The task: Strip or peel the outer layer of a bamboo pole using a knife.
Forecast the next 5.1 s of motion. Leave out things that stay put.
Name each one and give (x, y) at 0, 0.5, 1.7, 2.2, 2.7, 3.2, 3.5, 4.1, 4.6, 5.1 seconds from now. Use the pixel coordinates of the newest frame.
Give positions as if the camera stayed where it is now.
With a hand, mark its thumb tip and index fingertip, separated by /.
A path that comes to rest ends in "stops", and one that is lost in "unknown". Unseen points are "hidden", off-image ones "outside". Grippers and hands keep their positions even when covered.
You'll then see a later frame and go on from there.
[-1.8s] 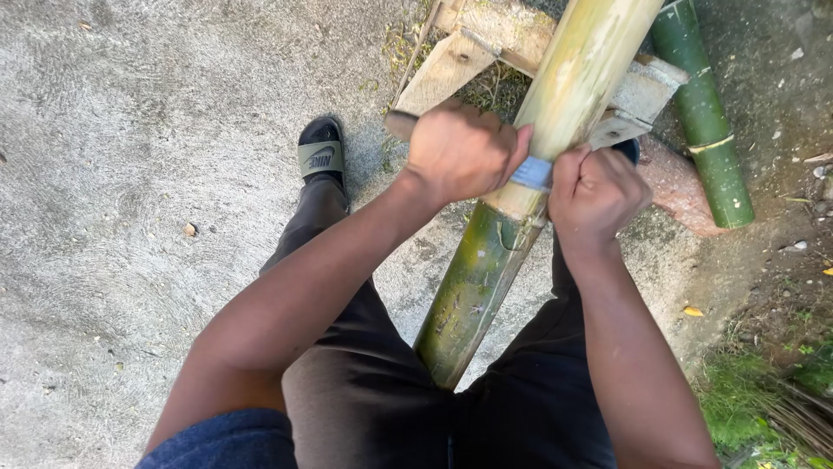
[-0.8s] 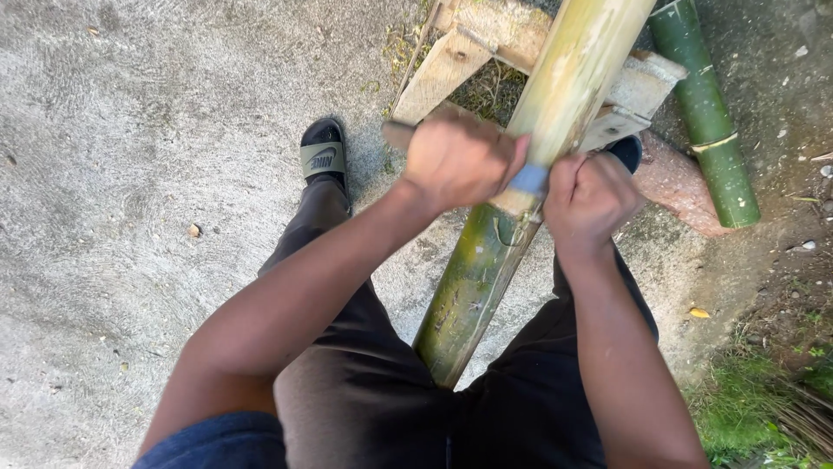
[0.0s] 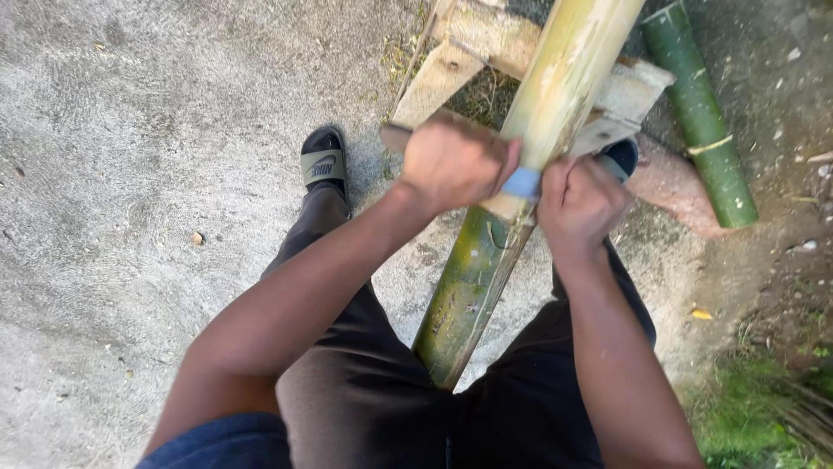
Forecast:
knife with dark wooden handle: (515, 181) (504, 210) (567, 82) (558, 106) (586, 66) (580, 89) (570, 111) (554, 139) (530, 189) (524, 206)
left hand: (520, 148)/(474, 172) (507, 179)/(461, 204) (584, 32)/(533, 58) (572, 63)/(521, 90) (615, 1)/(564, 35) (605, 32)/(550, 72) (591, 60)/(543, 96) (572, 93)/(523, 126) (542, 150)/(500, 181) (534, 166)/(494, 198)
right hand: (567, 155)/(559, 186) (556, 188)/(548, 220) (627, 52)/(614, 94) (618, 72)/(596, 111) (639, 34)/(622, 71) (628, 50)/(611, 91) (615, 76)/(601, 115) (597, 107)/(589, 144) (569, 162)/(565, 191) (563, 177)/(559, 205)

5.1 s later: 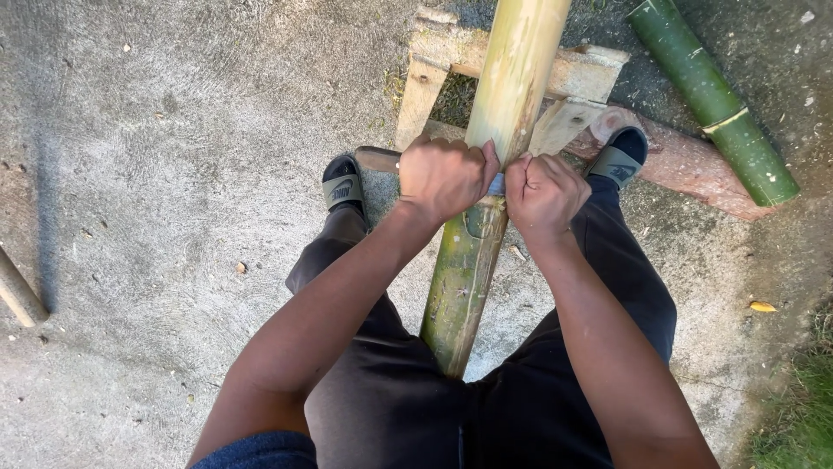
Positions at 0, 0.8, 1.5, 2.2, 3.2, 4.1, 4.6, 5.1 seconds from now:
knife with dark wooden handle: (493, 184) (507, 159) (505, 151) (521, 70) (517, 124) (518, 110) (500, 184) (513, 113)
left hand: (494, 145)/(465, 181) (512, 122)/(471, 155) (509, 113)/(472, 150) (528, 13)/(492, 58) (520, 80)/(479, 118) (527, 62)/(488, 102) (502, 148)/(472, 181) (520, 64)/(485, 108)
right hand: (525, 152)/(528, 179) (537, 131)/(536, 162) (540, 121)/(536, 154) (568, 33)/(564, 73) (552, 92)/(548, 126) (554, 78)/(546, 111) (529, 154)/(533, 181) (550, 82)/(550, 113)

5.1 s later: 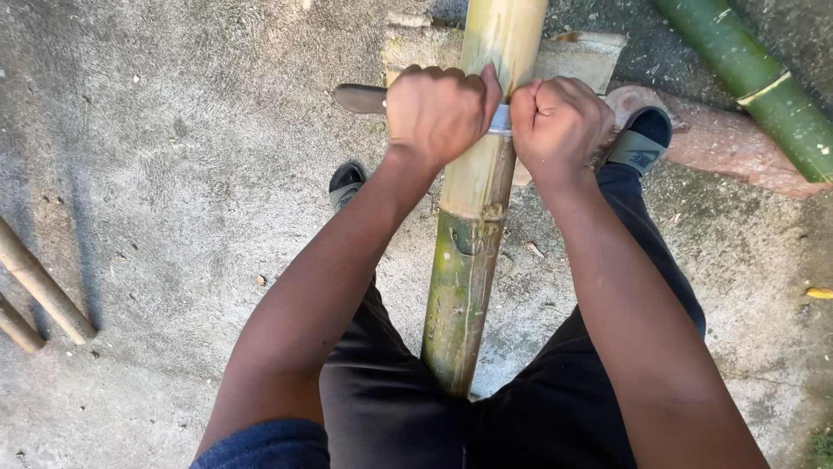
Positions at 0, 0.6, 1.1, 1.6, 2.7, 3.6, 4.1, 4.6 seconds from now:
knife with dark wooden handle: (496, 119) (492, 177) (489, 196) (492, 164) (488, 178) (500, 151) (524, 43) (520, 54)
left hand: (495, 67)/(464, 116) (490, 136)/(455, 178) (486, 160)/(457, 194) (490, 122)/(459, 162) (486, 137)/(452, 181) (504, 102)/(464, 146) outside/(494, 17) outside/(486, 48)
right hand: (534, 80)/(539, 114) (526, 140)/(531, 175) (522, 161)/(522, 191) (527, 127)/(529, 159) (519, 142)/(519, 176) (531, 110)/(537, 149) outside/(559, 41) (559, 14)/(559, 51)

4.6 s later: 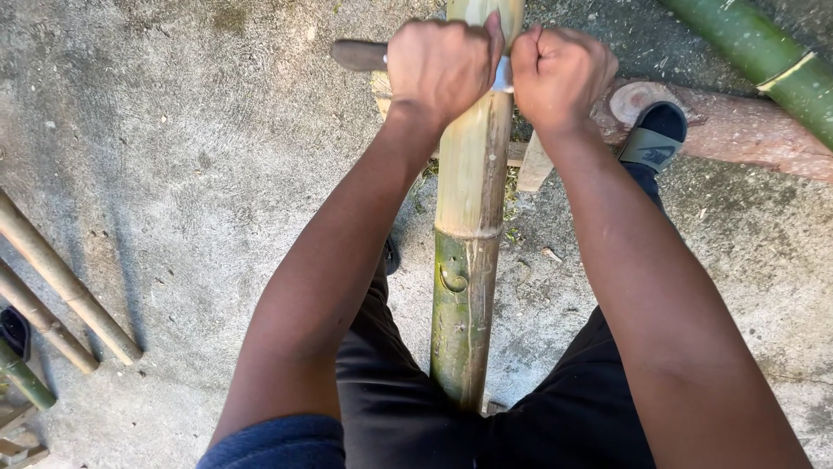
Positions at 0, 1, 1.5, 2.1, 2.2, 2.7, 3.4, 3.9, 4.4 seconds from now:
knife with dark wooden handle: (500, 73) (486, 183) (482, 222) (479, 225) (481, 204) (492, 153) (496, 105) (493, 147) (489, 195)
left hand: (498, 21)/(466, 71) (483, 144)/(457, 179) (476, 184)/(456, 219) (474, 184)/(451, 220) (474, 173)/(448, 216) (492, 107)/(461, 146) (494, 56)/(461, 102) (490, 103)/(457, 148) (484, 156)/(458, 192)
right hand: (534, 31)/(540, 66) (515, 141)/(519, 175) (508, 182)/(518, 213) (503, 185)/(510, 210) (505, 172)/(506, 203) (527, 110)/(515, 146) (527, 60)/(528, 88) (519, 105)/(524, 136) (513, 154)/(518, 184)

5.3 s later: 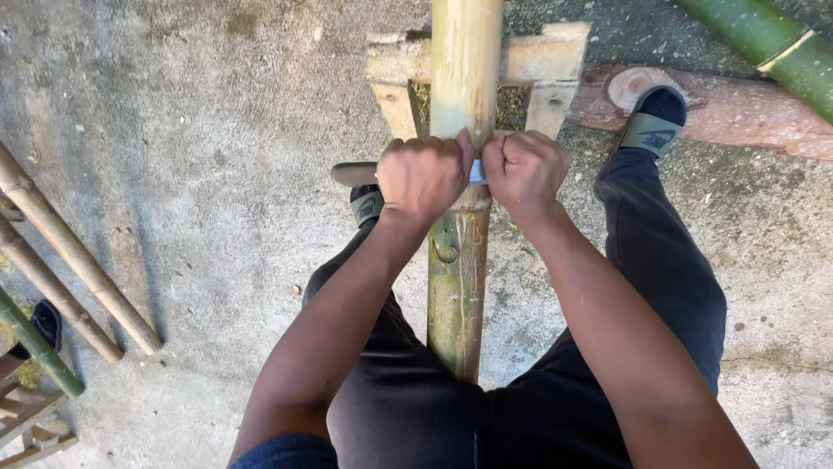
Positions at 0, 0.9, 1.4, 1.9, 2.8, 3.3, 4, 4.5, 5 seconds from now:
knife with dark wooden handle: (474, 171) (474, 97) (474, 106) (471, 106) (467, 156) (467, 178) (466, 175) (471, 195) (479, 39)
left hand: (467, 140)/(442, 182) (471, 49)/(442, 92) (471, 63)/(438, 110) (466, 60)/(441, 103) (458, 116)/(437, 157) (462, 142)/(436, 172) (462, 138)/(438, 171) (463, 159)/(437, 190) outside/(439, 28)
right hand: (496, 134)/(499, 170) (505, 54)/(500, 88) (500, 65)/(501, 97) (495, 68)/(502, 99) (493, 117)/(492, 148) (494, 139)/(498, 171) (493, 137)/(497, 167) (495, 156)/(501, 193) (514, 0)/(526, 24)

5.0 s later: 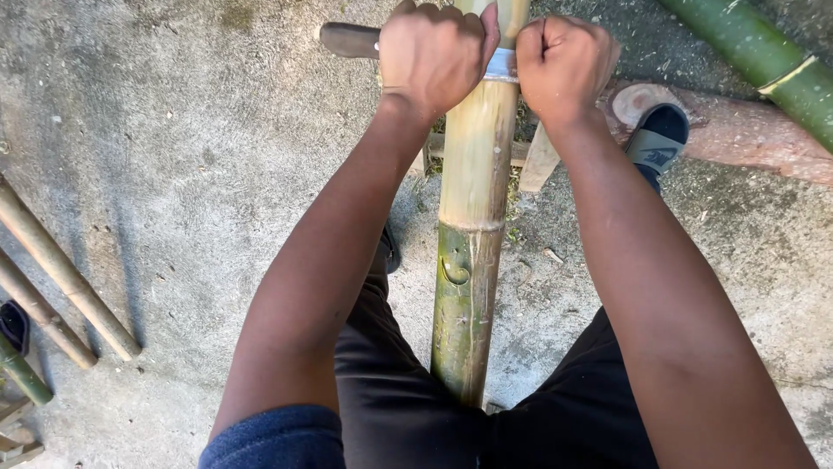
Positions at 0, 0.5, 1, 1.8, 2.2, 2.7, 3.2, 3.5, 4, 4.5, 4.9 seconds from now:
knife with dark wooden handle: (497, 64) (493, 80) (491, 143) (497, 82) (492, 129) (490, 192) (503, 113) (495, 169) (498, 130) (497, 140) (499, 214)
left hand: (493, 5)/(457, 51) (487, 30)/(456, 74) (483, 100)/(448, 144) (496, 32)/(460, 76) (489, 84)/(454, 124) (488, 162)/(453, 192) (506, 66)/(467, 103) (494, 133)/(460, 166) (503, 86)/(463, 125) (497, 98)/(460, 137) (499, 182)/(463, 215)
right hand: (534, 26)/(544, 51) (528, 42)/(528, 58) (519, 105)/(522, 127) (533, 49)/(531, 63) (525, 93)/(529, 112) (521, 156)/(521, 179) (536, 77)/(536, 98) (525, 134)/(523, 153) (533, 96)/(530, 123) (527, 101)/(525, 128) (525, 177)/(527, 205)

